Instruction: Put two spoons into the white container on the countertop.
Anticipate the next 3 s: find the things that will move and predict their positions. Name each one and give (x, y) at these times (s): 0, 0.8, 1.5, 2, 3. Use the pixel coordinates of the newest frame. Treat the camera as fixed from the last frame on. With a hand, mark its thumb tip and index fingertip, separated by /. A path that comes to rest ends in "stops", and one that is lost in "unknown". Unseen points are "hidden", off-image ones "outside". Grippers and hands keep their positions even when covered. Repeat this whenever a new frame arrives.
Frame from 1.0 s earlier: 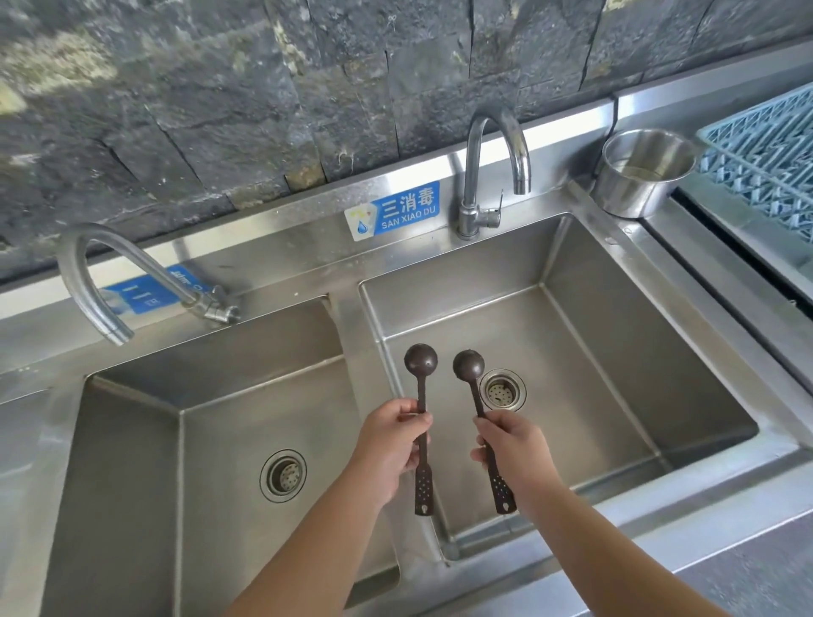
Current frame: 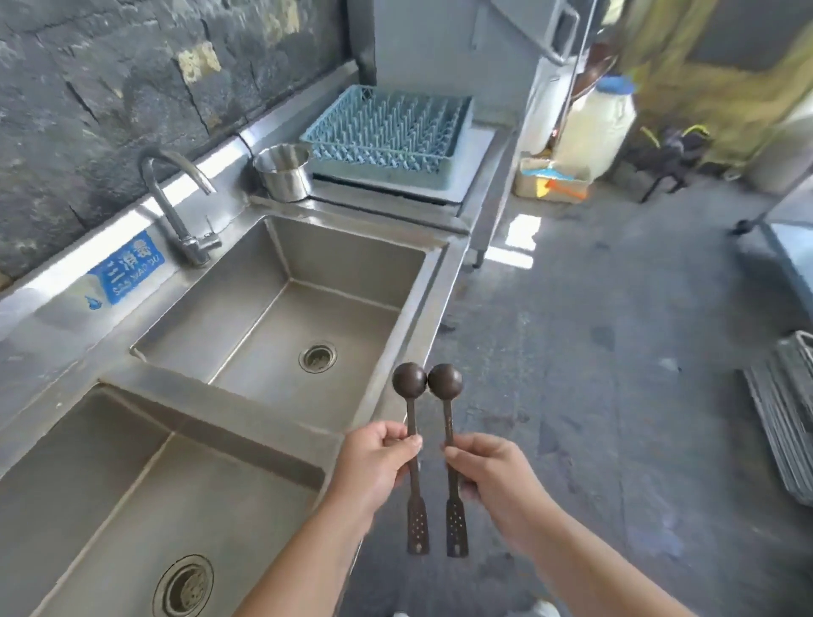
dark brown plastic spoon: (413, 458) outside outside hidden outside
dark brown plastic spoon: (451, 459) outside outside hidden outside
left hand: (419, 440)/(417, 443) outside outside unknown
right hand: (442, 457)/(433, 462) outside outside unknown

